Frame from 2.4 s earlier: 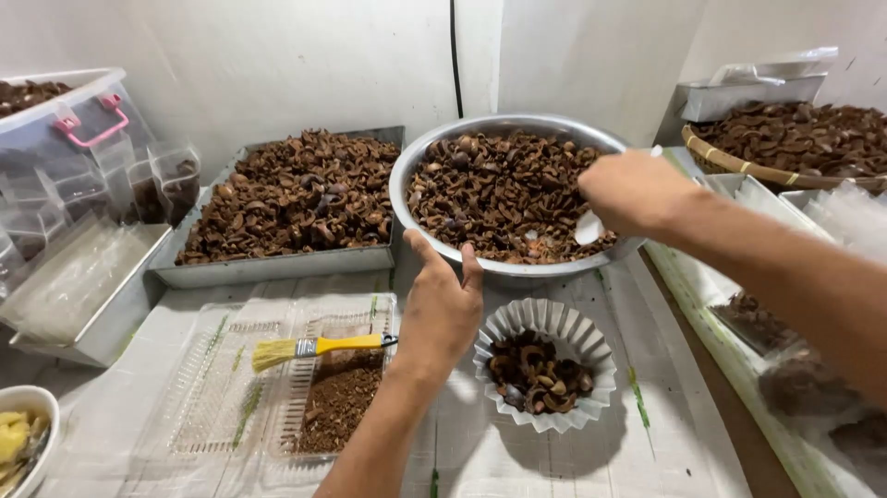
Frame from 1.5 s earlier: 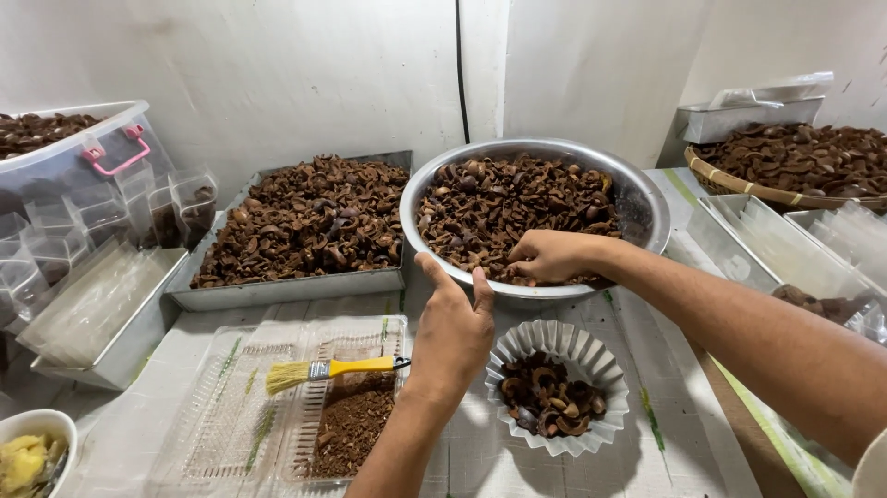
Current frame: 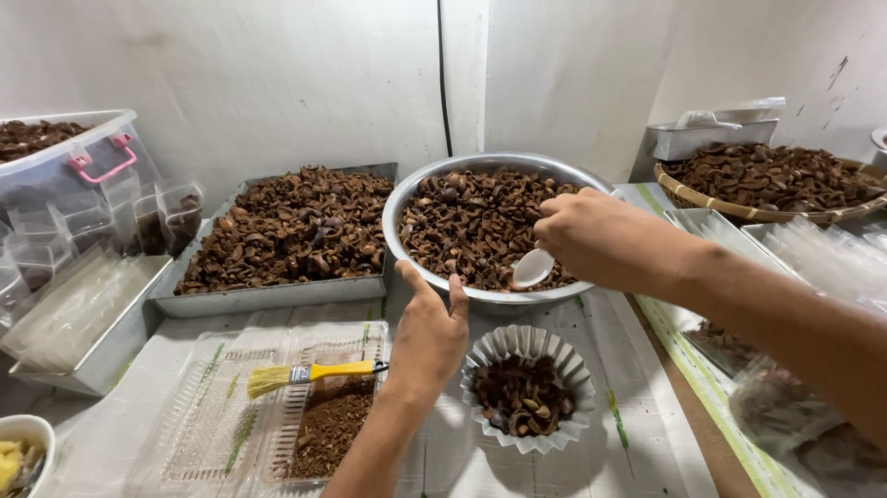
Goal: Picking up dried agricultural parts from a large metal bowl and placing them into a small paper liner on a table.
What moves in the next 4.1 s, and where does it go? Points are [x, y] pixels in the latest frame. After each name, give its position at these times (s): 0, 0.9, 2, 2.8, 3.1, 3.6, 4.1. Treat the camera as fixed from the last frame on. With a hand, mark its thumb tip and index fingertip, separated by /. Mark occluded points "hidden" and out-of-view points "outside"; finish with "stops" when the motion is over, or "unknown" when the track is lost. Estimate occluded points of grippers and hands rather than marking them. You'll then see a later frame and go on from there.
white plastic spoon: [538, 264] hidden [498, 229] [533, 338] [522, 252] [503, 260] [489, 266]
right hand: [560, 242]/[571, 254] [482, 272]/[498, 284] [507, 231]/[502, 257] [543, 315]/[542, 319] [558, 235]/[565, 252] [502, 279]/[507, 284] [488, 261]/[483, 275]

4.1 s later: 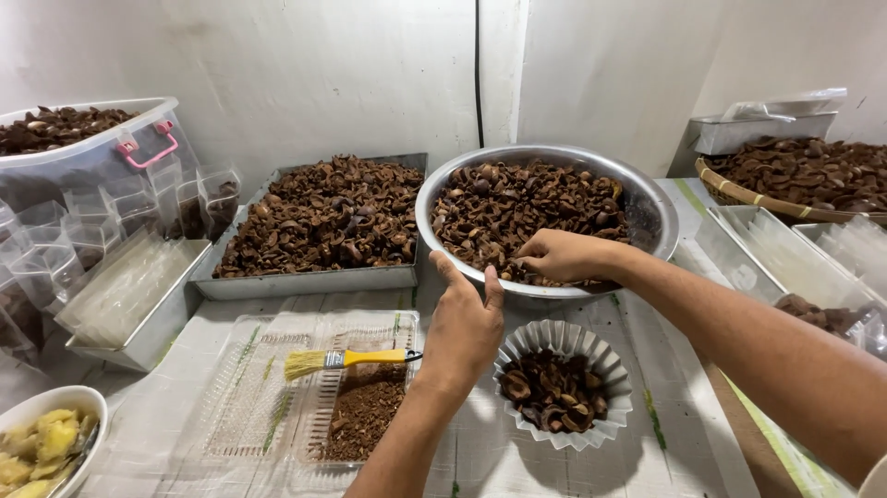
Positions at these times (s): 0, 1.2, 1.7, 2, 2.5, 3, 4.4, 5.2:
white plastic spoon: [521, 260] [576, 309] [585, 279] [586, 273] [591, 241] [594, 247] [533, 239] [574, 283]
right hand: [521, 254]/[514, 269] [587, 292]/[597, 311] [613, 253]/[632, 281] [614, 245]/[635, 275] [615, 231]/[627, 250] [614, 234]/[609, 241] [536, 231]/[545, 254] [590, 275]/[607, 303]

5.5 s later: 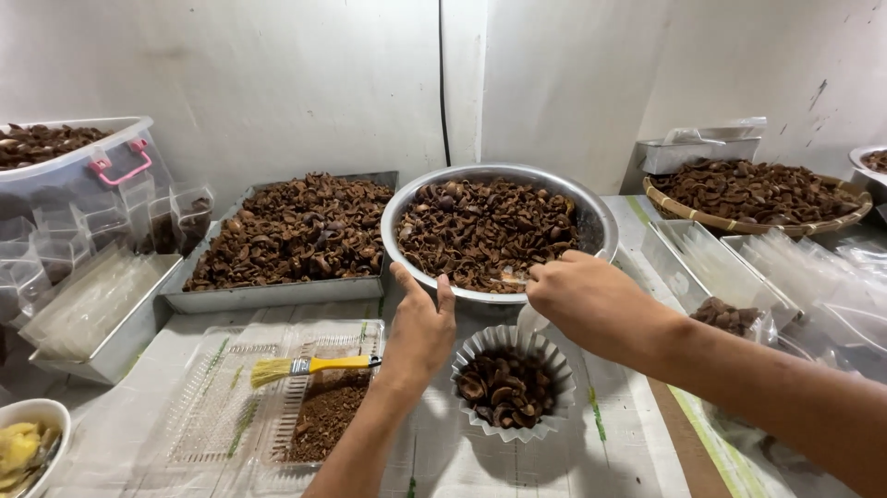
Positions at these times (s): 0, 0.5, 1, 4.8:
white plastic spoon: [532, 318] [576, 373] [534, 382] hidden
white fluted paper liner: [513, 383] [513, 383] [518, 381] [582, 407]
left hand: [445, 283]/[397, 270] [452, 289]/[430, 284] [460, 381]/[466, 384] [472, 416]/[465, 398]
right hand: [551, 296]/[563, 311] [605, 403]/[596, 387] [577, 400]/[554, 401] unknown

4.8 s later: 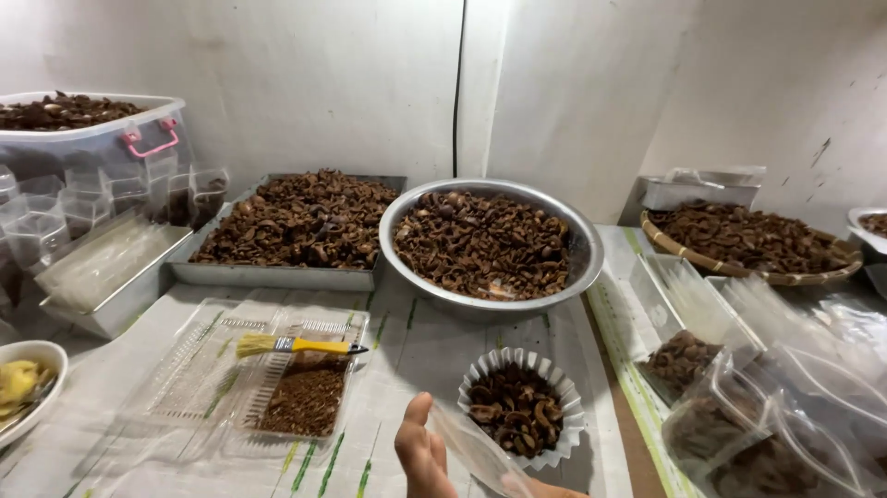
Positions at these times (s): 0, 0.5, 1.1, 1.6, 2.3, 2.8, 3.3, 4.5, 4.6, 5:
white plastic spoon: hidden hidden [526, 456] [504, 459] [487, 440] [500, 412] [570, 408] [568, 425] stops
small clear zip bag: [475, 450] [463, 434] [461, 433] [479, 435] [464, 430] [459, 410] [455, 409] [442, 407] [435, 408] [430, 406]
left hand: [426, 414]/[427, 399] [501, 475]/[416, 383] [479, 493]/[440, 391] [500, 491]/[452, 394] [471, 486]/[441, 394] [467, 462]/[433, 388] [475, 460]/[434, 410] [460, 462]/[424, 394] [455, 466]/[418, 404] [443, 460]/[413, 404]

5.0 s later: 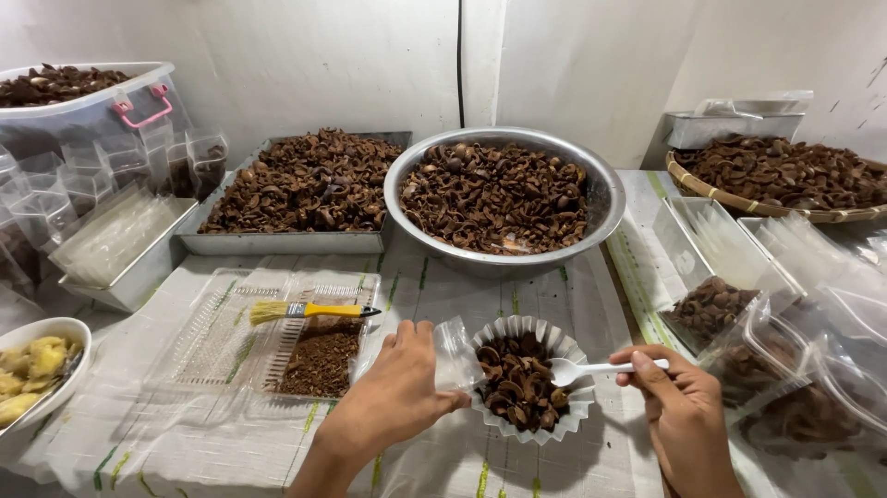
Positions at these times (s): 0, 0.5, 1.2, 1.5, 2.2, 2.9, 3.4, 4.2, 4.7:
white plastic spoon: [593, 369] [592, 369] [590, 369] [580, 356] [602, 376] [598, 382] [598, 368] [563, 360] [589, 368]
small clear zip bag: [455, 357] [461, 358] [478, 370] [485, 378] [483, 379] [476, 375] [484, 373] [467, 362] [470, 369]
left hand: [470, 407]/[437, 355] [485, 410]/[445, 353] [502, 422]/[456, 371] [513, 431]/[474, 377] [512, 429]/[456, 364] [506, 425]/[451, 353] [511, 428]/[462, 363] [500, 409]/[442, 362] [502, 420]/[447, 355]
right hand: [639, 359]/[617, 362] [631, 356]/[611, 357] [649, 353]/[631, 353] [645, 342]/[620, 343] [628, 371]/[615, 365] [642, 360]/[622, 369] [661, 350]/[637, 356] [612, 391]/[595, 373] [644, 374]/[622, 372]

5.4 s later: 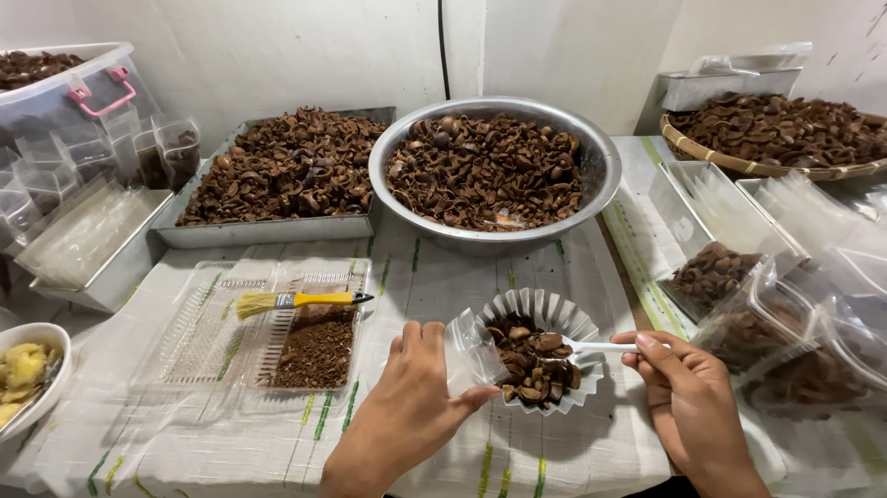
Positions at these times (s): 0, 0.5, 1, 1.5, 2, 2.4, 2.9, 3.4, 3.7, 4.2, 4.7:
white plastic spoon: [590, 347] [579, 336] [599, 327] [579, 365] [597, 313] [582, 323] [580, 343] [584, 334] [582, 332] [527, 360] [601, 370]
right hand: [642, 339]/[621, 337] [642, 323]/[618, 324] [656, 328]/[628, 325] [645, 356]/[614, 356] [645, 322]/[624, 313] [633, 326]/[609, 318] [613, 320]/[587, 330] [635, 322]/[614, 324] [644, 319]/[619, 321] [593, 362]/[565, 349] [658, 361]/[631, 361]

